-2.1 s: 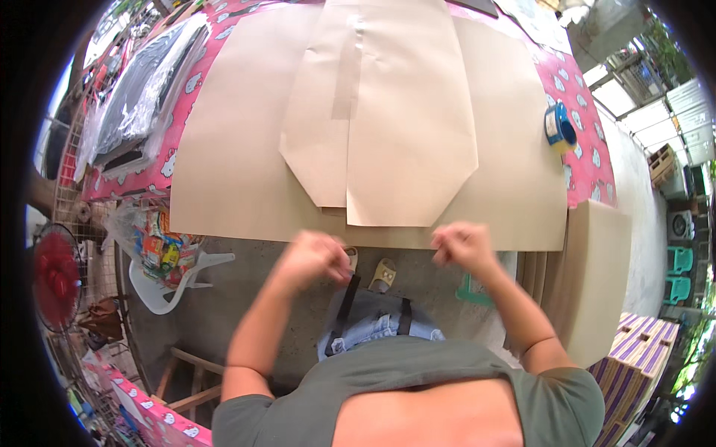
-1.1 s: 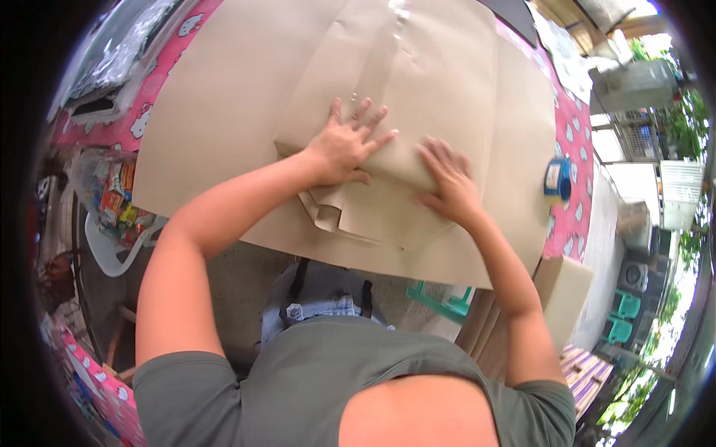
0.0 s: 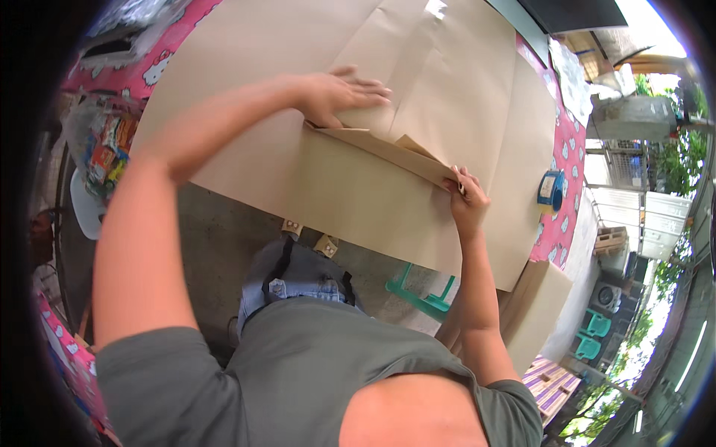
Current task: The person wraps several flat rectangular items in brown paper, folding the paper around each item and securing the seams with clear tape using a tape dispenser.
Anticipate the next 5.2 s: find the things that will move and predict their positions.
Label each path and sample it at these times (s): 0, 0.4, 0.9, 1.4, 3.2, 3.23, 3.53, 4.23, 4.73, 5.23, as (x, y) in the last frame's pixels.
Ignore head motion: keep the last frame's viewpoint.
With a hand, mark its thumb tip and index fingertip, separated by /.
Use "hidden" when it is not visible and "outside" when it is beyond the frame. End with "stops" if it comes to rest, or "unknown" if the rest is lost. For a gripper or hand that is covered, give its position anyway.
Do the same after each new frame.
brown paper-wrapped parcel: (423, 95) (429, 84) (425, 85) (438, 103) (434, 77) (434, 77) (425, 70) (382, 88) (414, 116) (398, 107)
blue tape dispenser: (550, 191) (550, 191) (550, 191) (550, 189) (552, 222) (544, 224) stops
left hand: (352, 133)/(387, 102) (365, 119)/(355, 116) (361, 112)/(313, 74) (346, 102)/(287, 81) (450, 137)/(457, 110) (462, 148)/(470, 123) (493, 212)/(496, 192) (334, 56)/(300, 35) (396, 125)/(407, 96) (379, 90)/(384, 71)
right hand: (452, 179)/(457, 172) (456, 166)/(473, 159) (384, 101)/(415, 83) (537, 191)/(560, 183) (534, 230)/(560, 223) (528, 231)/(554, 225) (467, 85)/(479, 63) (470, 68)/(473, 77) (476, 211)/(502, 197) (324, 187)/(335, 164)

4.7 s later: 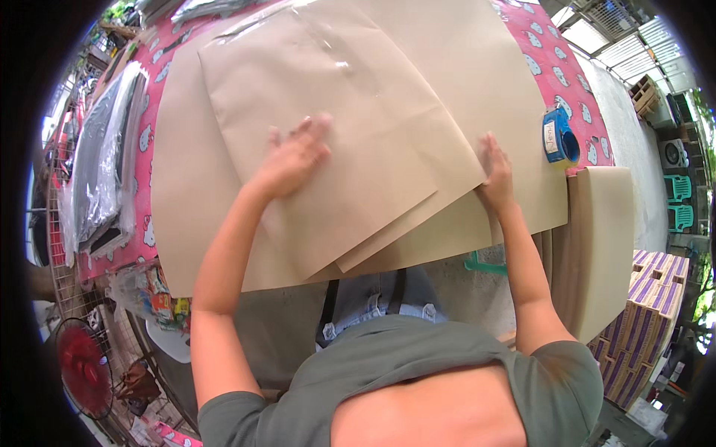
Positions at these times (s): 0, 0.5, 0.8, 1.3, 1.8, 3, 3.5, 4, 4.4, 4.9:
brown paper-wrapped parcel: (336, 134) (315, 140) (303, 132) (334, 127) (312, 147) (302, 126) (320, 112) (325, 121) (307, 113) (298, 103)
left hand: (326, 155)/(321, 121) (289, 141)/(288, 117) (279, 214)/(279, 172) (276, 198)/(235, 193) (250, 232)/(273, 232) (295, 197)/(283, 153) (334, 169)/(312, 125) (323, 174)/(301, 131) (328, 166)/(305, 130) (302, 158)/(270, 158)
right hand: (470, 167)/(488, 136) (308, 246)/(311, 218) (343, 240)/(338, 207) (448, 110)/(455, 84) (464, 134)/(460, 150) (339, 171)/(313, 118) (410, 131)/(396, 91) (421, 124)/(440, 85) (408, 125)/(398, 110) (365, 104)/(376, 80)

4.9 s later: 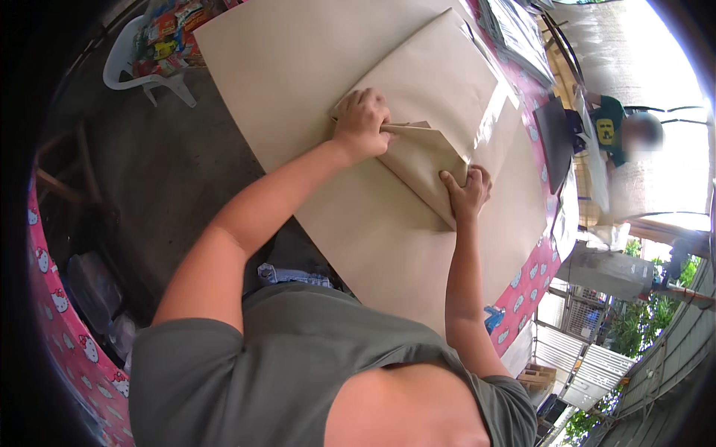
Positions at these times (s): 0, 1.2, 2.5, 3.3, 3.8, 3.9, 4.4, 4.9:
brown paper-wrapped parcel: (434, 117) (420, 109) (417, 107) (414, 96) (421, 99) (433, 104) (556, 89) (540, 368)
blue tape dispenser: (493, 318) (484, 321) (470, 181) (492, 334) stops
left hand: (390, 136)/(384, 106) (347, 66)/(333, 22) (394, 78)/(409, 35) (383, 70)/(386, 46) (349, 17)/(347, 21) (359, 7)/(373, 16) unknown
right hand: (447, 172)/(469, 175) (464, 318)/(495, 323) (487, 183)/(469, 173) (483, 332)/(498, 336) (431, 209)/(446, 216) (445, 216)/(451, 212) (581, 162)/(588, 179) outside/(528, 438)

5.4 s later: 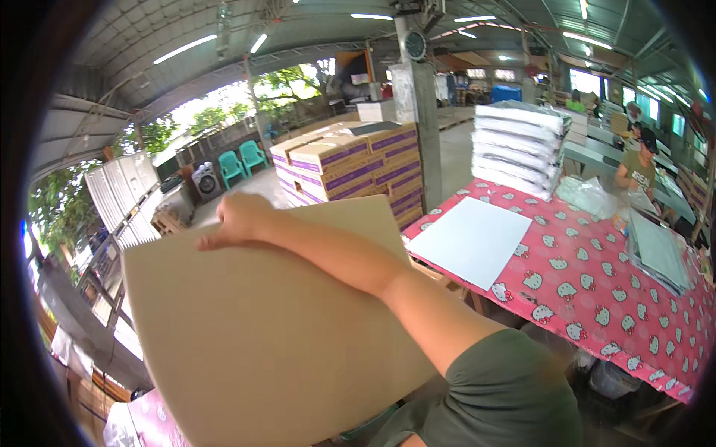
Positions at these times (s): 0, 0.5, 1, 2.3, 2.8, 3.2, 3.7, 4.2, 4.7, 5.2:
brown paper-wrapped parcel: (280, 324) (315, 358) (316, 349) hidden hidden hidden (301, 339) stops
left hand: (220, 440)/(201, 435) (235, 419)/(224, 416) (240, 421)/(235, 417) unknown
right hand: (207, 255)/(239, 232) (325, 307)/(322, 291) (377, 288)/(371, 293) unknown

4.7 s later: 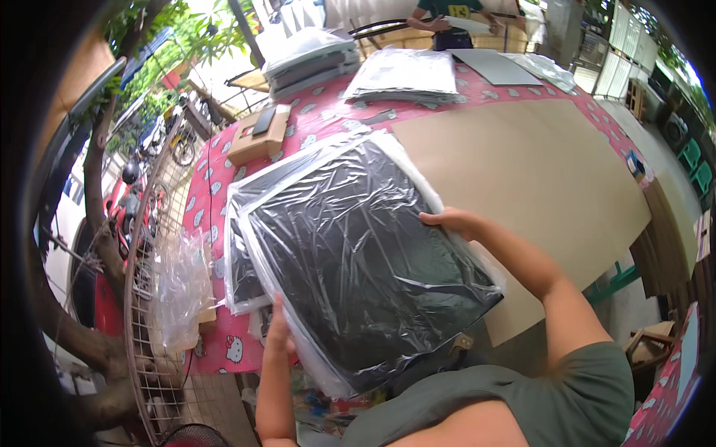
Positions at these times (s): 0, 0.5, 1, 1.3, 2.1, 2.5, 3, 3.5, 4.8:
bundle of plastic-wrapped black boards: (367, 257) (491, 295) (612, 170) (578, 126) (575, 157) (561, 187) (558, 186) (558, 186) hidden
large brown paper sheet: (526, 190) (526, 190) (526, 190) (526, 190) (526, 190) (526, 190) (543, 217) (538, 221) (547, 194)
left hand: (277, 295)/(291, 295) (412, 348)/(395, 337) (586, 196)/(552, 189) (559, 176)/(531, 161) (568, 163)/(540, 163) (546, 183)/(528, 194) (453, 261)/(428, 269) (427, 343)/(409, 351) (631, 246)/(632, 234)
right hand: (424, 213)/(424, 221) (555, 269)/(536, 249) (666, 195)/(660, 173) (633, 169)/(628, 153) (611, 149)/(605, 150) (594, 170)/(590, 173) (623, 171)/(627, 171) (638, 193)/(644, 192) (594, 223)/(588, 220)

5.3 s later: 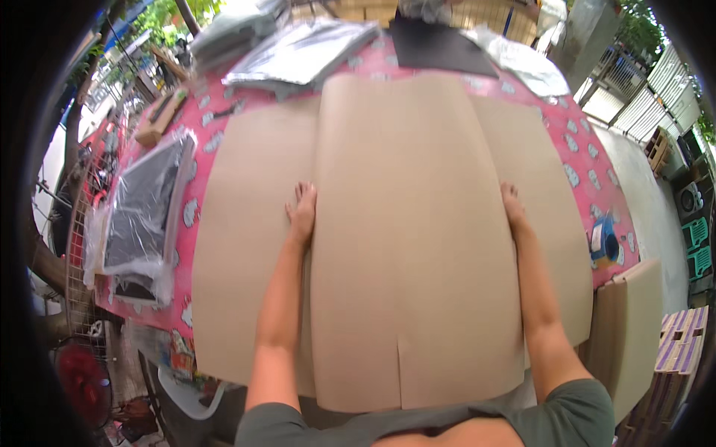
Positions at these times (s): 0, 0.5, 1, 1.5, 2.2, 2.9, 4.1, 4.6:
large brown paper sheet: (412, 240) (413, 242) (415, 227) (415, 230) (414, 230) (421, 228) (435, 241) (421, 238)
left hand: (315, 193)/(310, 188) (372, 252)/(341, 241) (405, 228)/(392, 202) (409, 231)/(400, 211) (365, 255)/(332, 248) (403, 230)/(385, 203) (319, 174)/(295, 169) (304, 170)/(273, 164)
right hand: (503, 174)/(516, 170) (462, 132)/(463, 132) (422, 230)/(432, 202) (425, 231)/(435, 229) (428, 214)/(445, 213) (426, 223)/(434, 228) unknown

